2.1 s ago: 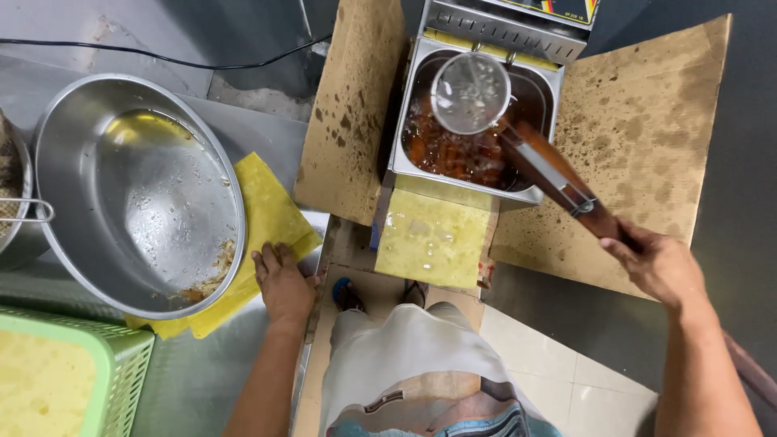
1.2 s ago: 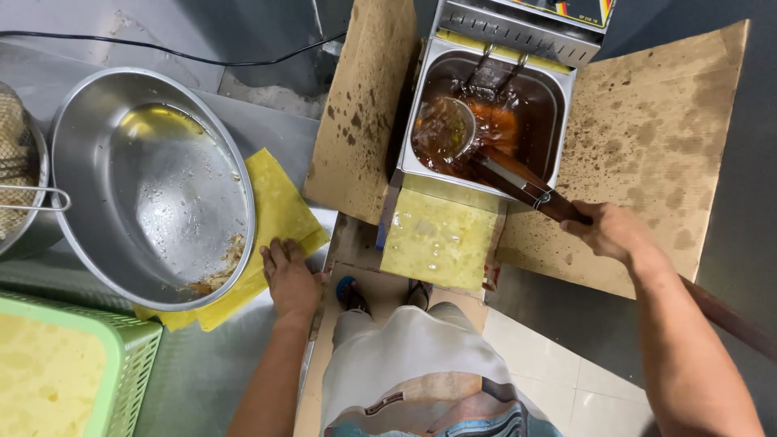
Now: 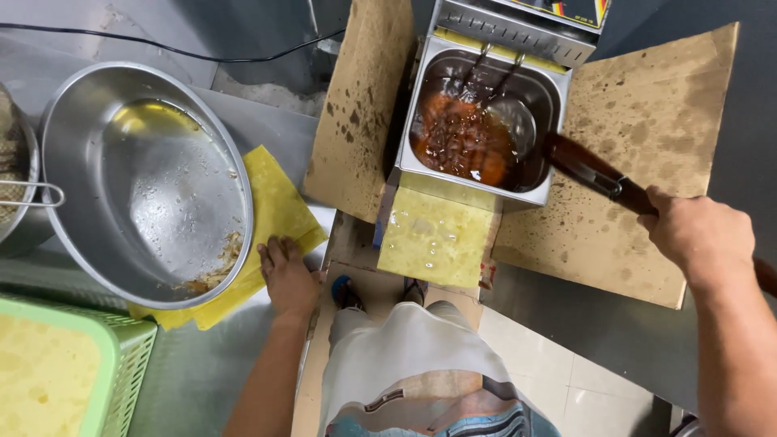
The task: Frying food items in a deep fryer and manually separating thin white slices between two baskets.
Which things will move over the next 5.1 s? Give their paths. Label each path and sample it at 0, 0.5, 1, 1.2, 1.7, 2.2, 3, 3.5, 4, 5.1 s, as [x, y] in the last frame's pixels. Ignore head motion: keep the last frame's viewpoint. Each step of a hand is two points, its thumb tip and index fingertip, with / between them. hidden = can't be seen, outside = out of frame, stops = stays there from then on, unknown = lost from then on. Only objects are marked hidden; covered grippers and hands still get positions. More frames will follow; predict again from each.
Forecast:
mesh skimmer with long wooden handle: [603, 180] [554, 185] [538, 227] [522, 244] [533, 240] [515, 240] [503, 249] [415, 237] [357, 264] [378, 255]
left hand: [320, 273]/[284, 239] [321, 273]/[284, 238] [318, 273]/[283, 238] [318, 274]/[283, 239] [317, 273]/[281, 238] [325, 269]/[288, 237] [227, 289]/[219, 295] [220, 291]/[222, 293] [216, 292]/[220, 296] [293, 298]/[294, 293]
right hand: [643, 216]/[651, 196] [602, 211]/[597, 200] [574, 277]/[566, 263] [543, 301]/[544, 301] [539, 294]/[545, 303] [521, 288]/[525, 297] [509, 300]/[512, 311] [453, 312]/[464, 282] [408, 315]/[404, 276] [428, 306]/[411, 289]

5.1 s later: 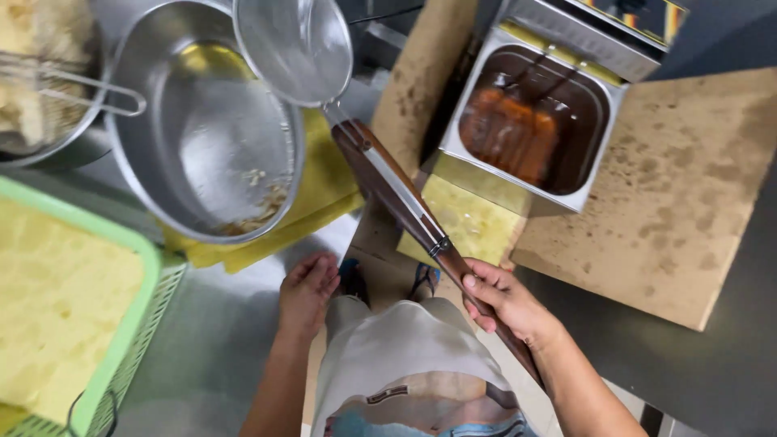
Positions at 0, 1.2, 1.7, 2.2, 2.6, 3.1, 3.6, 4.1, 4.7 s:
mesh skimmer with long wooden handle: [421, 226] [638, 191] [586, 191] [589, 215] [596, 218] [688, 164] [665, 153] [614, 194] [588, 219]
left hand: [324, 257]/[325, 254] [344, 267]/[343, 263] [345, 266]/[341, 262] [345, 264]/[342, 261] [344, 266]/[341, 261] [343, 266]/[341, 261] [340, 271]/[339, 266] [341, 272]/[341, 269] [341, 259]/[340, 254]
right hand: [466, 281]/[448, 264] [672, 213]/[675, 216] [621, 218]/[619, 228] [610, 271]/[611, 257] [642, 275]/[622, 269] [736, 213]/[739, 183] [734, 165]/[708, 156] [664, 234]/[657, 205] [627, 275]/[617, 246]

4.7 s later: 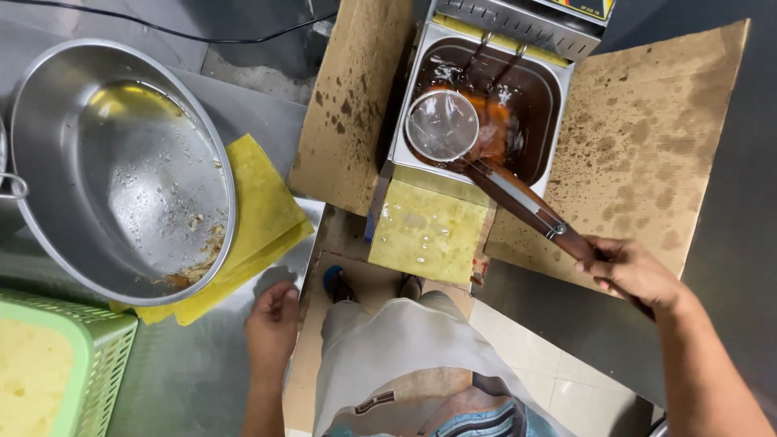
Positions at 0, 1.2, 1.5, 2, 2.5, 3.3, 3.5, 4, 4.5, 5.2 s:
mesh skimmer with long wooden handle: [540, 216] [563, 190] [534, 183] [541, 160] [573, 190] [612, 187] [579, 191] [536, 191] [525, 225] [578, 233]
left hand: [292, 294]/[292, 287] [292, 276]/[274, 268] [291, 274]/[273, 268] [292, 274]/[273, 266] [293, 273]/[272, 269] [295, 274]/[271, 267] [296, 273]/[274, 269] [295, 273]/[274, 267] [297, 272]/[277, 272] [298, 271]/[278, 275]
right hand: [582, 271]/[573, 240] [600, 228]/[595, 202] [562, 219]/[559, 201] [569, 203]/[570, 181] [604, 247]/[611, 212] [639, 239]/[645, 211] [612, 236]/[614, 221] [561, 232]/[561, 208] [537, 282]/[541, 272] [567, 293]/[580, 288]

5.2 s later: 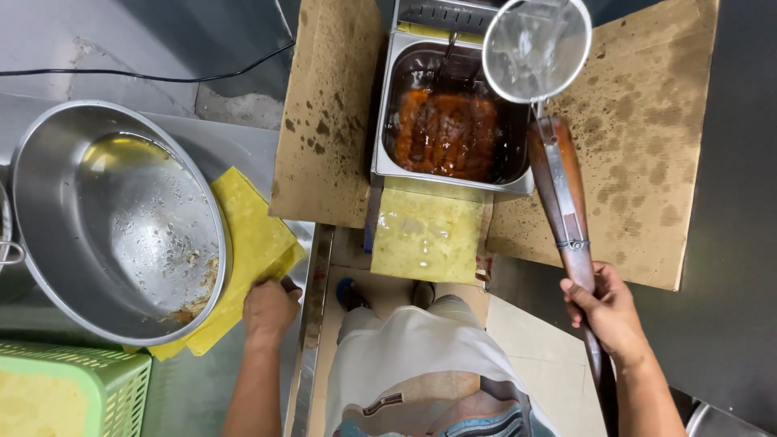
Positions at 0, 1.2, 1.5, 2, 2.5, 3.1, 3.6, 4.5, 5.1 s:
mesh skimmer with long wooden handle: [568, 221] [553, 206] [527, 214] [555, 202] [570, 207] [556, 178] [546, 215] [616, 185] [609, 188]
left hand: [299, 292]/[280, 298] [301, 293]/[283, 296] [298, 295]/[282, 292] [260, 321]/[256, 306] [242, 325]/[244, 314] [246, 344]/[248, 332] [264, 324]/[264, 312] [308, 328]/[306, 319] [279, 327]/[274, 313]
right hand: [565, 284]/[577, 277] [545, 267]/[560, 246] [527, 273]/[537, 252] [539, 265]/[547, 263] [586, 259]/[603, 221] [608, 209]/[590, 188] [585, 269]/[572, 236] [643, 242]/[660, 201] [631, 252]/[649, 214]

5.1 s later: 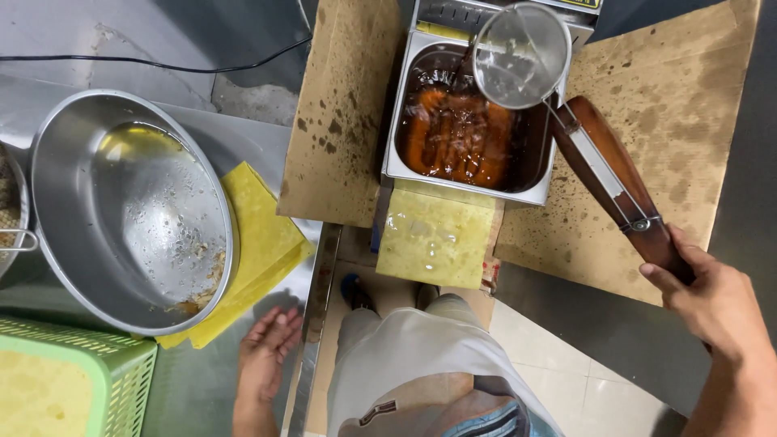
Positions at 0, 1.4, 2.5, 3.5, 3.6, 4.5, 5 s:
mesh skimmer with long wooden handle: [628, 202] [383, 246] [287, 307] [293, 318] [299, 317] [229, 333] [274, 306]
left hand: [283, 321]/[280, 307] [207, 310]/[205, 312] [205, 313]/[207, 312] [279, 424]/[281, 414] [279, 421]/[282, 410] [156, 391]/[165, 359] outside/[32, 224]
right hand: [646, 270]/[668, 231] [455, 293]/[452, 237] [390, 319]/[349, 292] [351, 371]/[334, 312] [354, 378]/[352, 304] [297, 380]/[303, 319] [338, 355]/[344, 306]

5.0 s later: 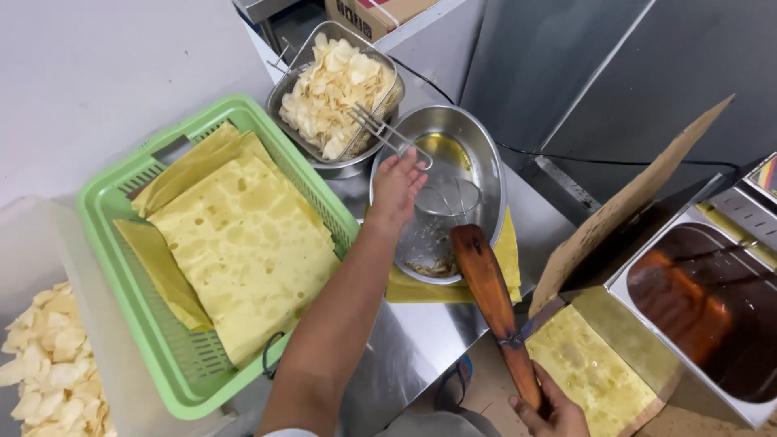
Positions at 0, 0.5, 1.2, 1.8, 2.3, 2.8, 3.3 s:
mesh skimmer with long wooden handle: [504, 318] [503, 320] [442, 229] [435, 237] [429, 229] stops
wire fry basket of pale chips: [339, 95] [337, 93] [353, 63] [379, 77] [399, 93] [476, 96] outside
left hand: [413, 151]/[399, 156] [375, 114]/[386, 134] [395, 127]/[404, 153] [413, 188]/[417, 210] [414, 219]/[415, 237] [508, 272]/[492, 288] outside/[776, 369]
right hand: [512, 399]/[533, 363] [528, 402]/[535, 368] [463, 290]/[470, 256] [477, 322]/[476, 284] [433, 372]/[427, 351] outside outside

